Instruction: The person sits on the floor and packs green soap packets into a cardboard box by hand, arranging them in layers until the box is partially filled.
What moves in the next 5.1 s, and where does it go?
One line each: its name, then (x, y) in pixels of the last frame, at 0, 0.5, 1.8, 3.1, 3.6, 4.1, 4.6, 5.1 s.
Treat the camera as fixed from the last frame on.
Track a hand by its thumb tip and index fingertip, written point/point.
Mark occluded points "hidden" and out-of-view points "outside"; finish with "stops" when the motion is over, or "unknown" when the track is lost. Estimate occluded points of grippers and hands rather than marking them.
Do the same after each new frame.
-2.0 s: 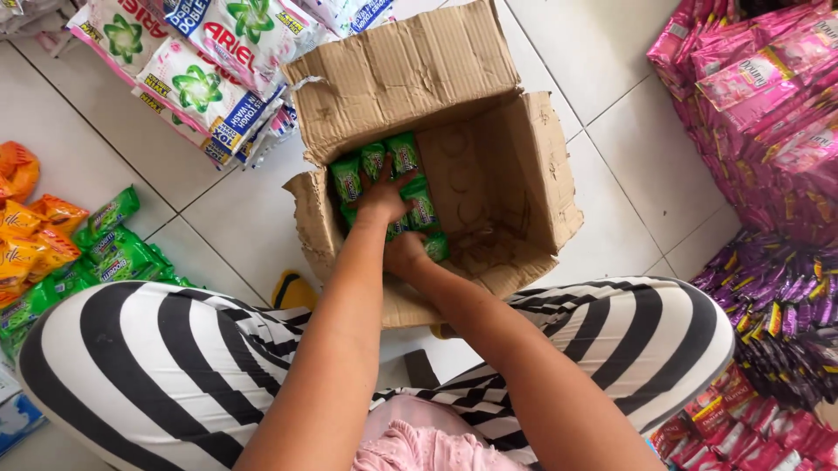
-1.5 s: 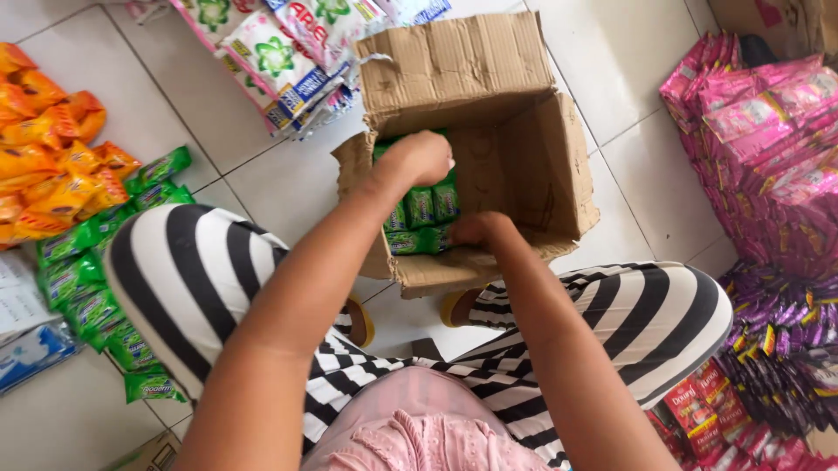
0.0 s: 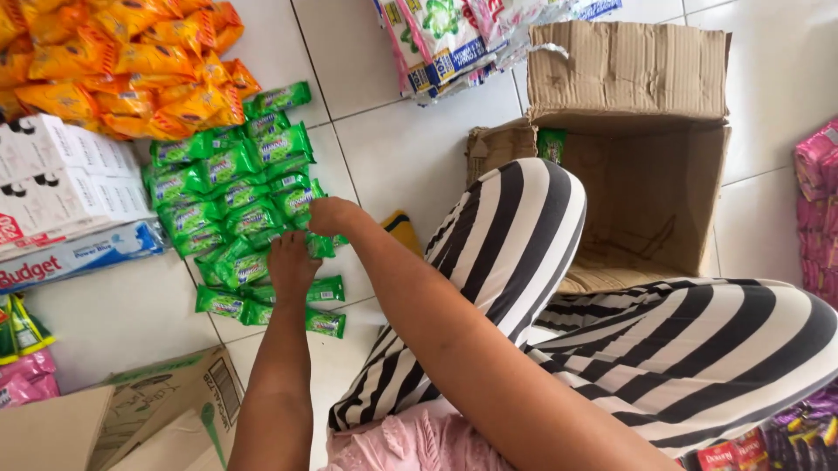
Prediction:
strip of green soap packets: (268, 251) (282, 209) outside (739, 277) outside outside (814, 347) (729, 274)
left hand: (318, 261)/(303, 238) (315, 211)/(282, 198) unknown
right hand: (312, 226)/(316, 214) (302, 181)/(311, 167) unknown

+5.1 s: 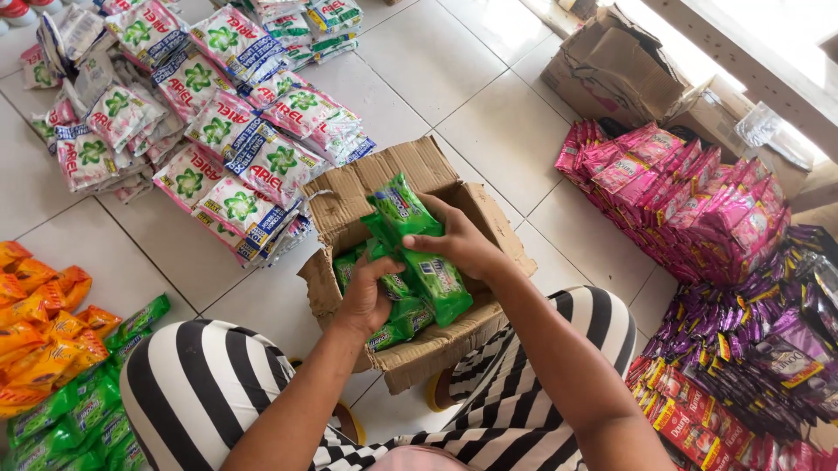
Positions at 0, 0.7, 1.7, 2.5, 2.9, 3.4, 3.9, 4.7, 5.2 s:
strip of green soap packets: (414, 251) (413, 258) (386, 235) (375, 252) (391, 242) (408, 317) (402, 331) (401, 281) (397, 291)
left hand: (396, 265)/(400, 241) (395, 259)/(397, 234) (392, 218)/(381, 217) (330, 209)/(350, 208) (343, 214)/(344, 216) (379, 317)/(381, 317) (366, 350)/(363, 342) (406, 308)/(398, 270) (381, 282)/(367, 276)
right hand: (410, 246)/(404, 194) (414, 236)/(408, 219) (410, 238)/(409, 238) (403, 261)/(392, 255) (427, 244)/(430, 242) (432, 315)/(414, 303) (421, 336)/(401, 324) (410, 270)/(400, 249) (422, 301)/(408, 288)

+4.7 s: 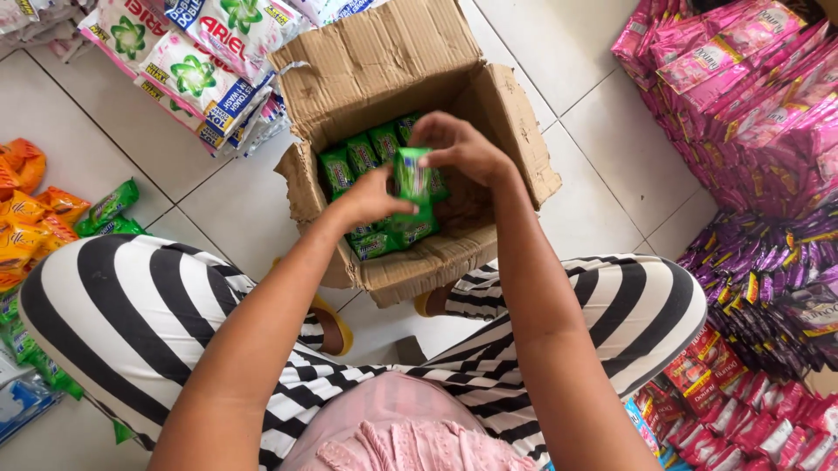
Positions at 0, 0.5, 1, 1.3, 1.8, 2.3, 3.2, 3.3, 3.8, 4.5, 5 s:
strip of green soap packets: (411, 194) (406, 201) (402, 234) stops
strip of green soap packets: (150, 433) (150, 433) (150, 433) (150, 433) (150, 433) (150, 433) (162, 343) (151, 338) outside outside (448, 105)
white and blue soap packet: hidden hidden hidden hidden hidden (143, 411) (153, 338) (165, 328) outside hidden hidden
left hand: (414, 218)/(409, 171) (388, 186)/(371, 175) (371, 247)/(368, 242) (370, 248)/(369, 244) (365, 162)/(367, 149) outside (164, 327)/(167, 328) (153, 320)/(150, 320) (115, 267)/(69, 257) (539, 14)/outside (417, 130)/(440, 56)
right hand: (423, 178)/(413, 148) (433, 209)/(418, 191) (425, 232)/(408, 223) (430, 238)/(409, 239) (366, 128)/(359, 123) outside (167, 328)/(166, 316) (162, 316)/(161, 302) (23, 265)/outside (443, 75)/(433, 8) (439, 131)/(430, 49)

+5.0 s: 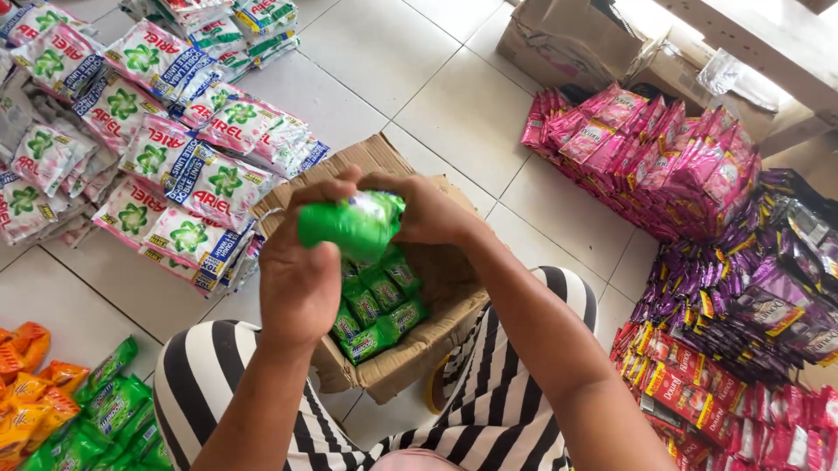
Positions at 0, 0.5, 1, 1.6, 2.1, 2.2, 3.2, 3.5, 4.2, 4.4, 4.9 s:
strip of green soap packets: (354, 225) (364, 238) (372, 238) (388, 243) (396, 241) (399, 245) (315, 231) (325, 246) (424, 250) (423, 256) (417, 241)
left hand: (329, 243)/(336, 205) (316, 222)/(298, 188) (358, 238)/(376, 215) (384, 252)/(391, 219) (395, 253)/(392, 223) (397, 253)/(397, 228) (315, 220)/(286, 194) (292, 211)/(285, 206) (403, 223)/(417, 231) (408, 229)/(422, 232) (420, 235)/(399, 233)
right hand: (377, 237)/(358, 188) (382, 221)/(349, 188) (397, 214)/(378, 179) (417, 194)/(391, 178) (418, 189)/(413, 178) (418, 193)/(413, 181) (343, 310)/(338, 221) (349, 300)/(345, 235) (432, 268)/(435, 247) (429, 273)/(437, 250) (443, 265)/(444, 256)

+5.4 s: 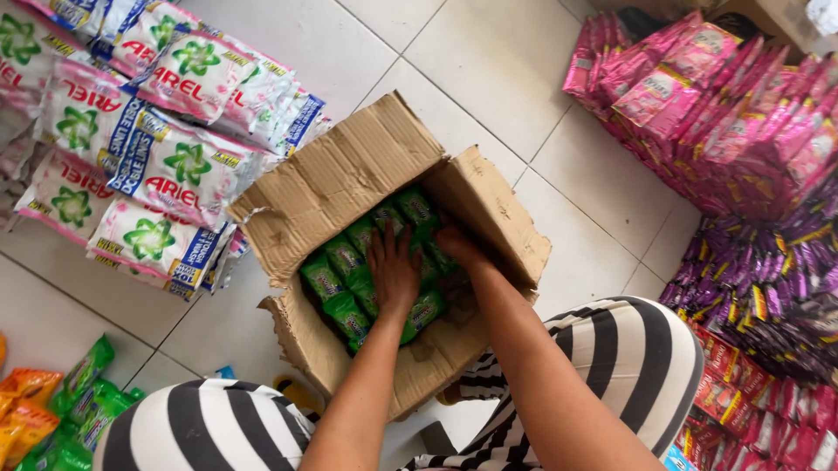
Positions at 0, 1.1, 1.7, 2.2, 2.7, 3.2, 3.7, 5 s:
open cardboard box: (395, 262) (385, 248) (398, 242) (365, 308) stops
strip of green soap packets: (426, 229) (399, 211) (407, 230) (398, 260) stops
strip of green soap packets: hidden hidden hidden hidden hidden (101, 435) (121, 448) outside
left hand: (414, 249)/(404, 225) (265, 297)/(286, 293) (306, 291)/(307, 286) (18, 332)/(40, 313) outside (118, 435)/(86, 422) (135, 462)/(92, 448) outside
right hand: (435, 234)/(434, 225) (396, 204)/(403, 204) (404, 210)/(409, 211) (254, 254)/(272, 247) outside (177, 430)/(171, 421) (173, 445)/(170, 440) outside

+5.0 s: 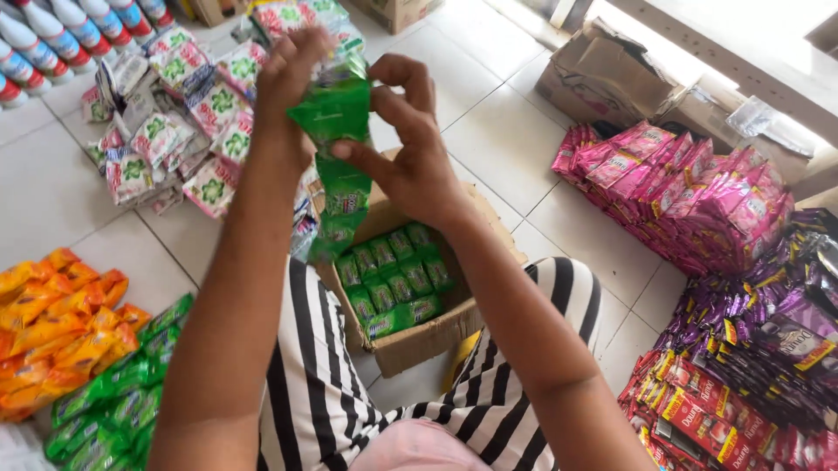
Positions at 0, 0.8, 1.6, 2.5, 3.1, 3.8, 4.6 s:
strip of green soap packets: (338, 150) (418, 143) (402, 162) (428, 189) (424, 251) (436, 253) (441, 255)
left hand: (318, 44)/(319, 39) (426, 172)/(416, 171) (413, 170)/(397, 152) (409, 183)/(387, 164) (413, 228)/(421, 234) (435, 230)/(416, 236) (431, 244)/(428, 223)
right hand: (334, 149)/(348, 112) (437, 103)/(437, 104) (415, 170)/(397, 174) (422, 179)/(421, 166) (427, 271)/(440, 239) (443, 258)/(448, 241) (438, 300)/(442, 273)

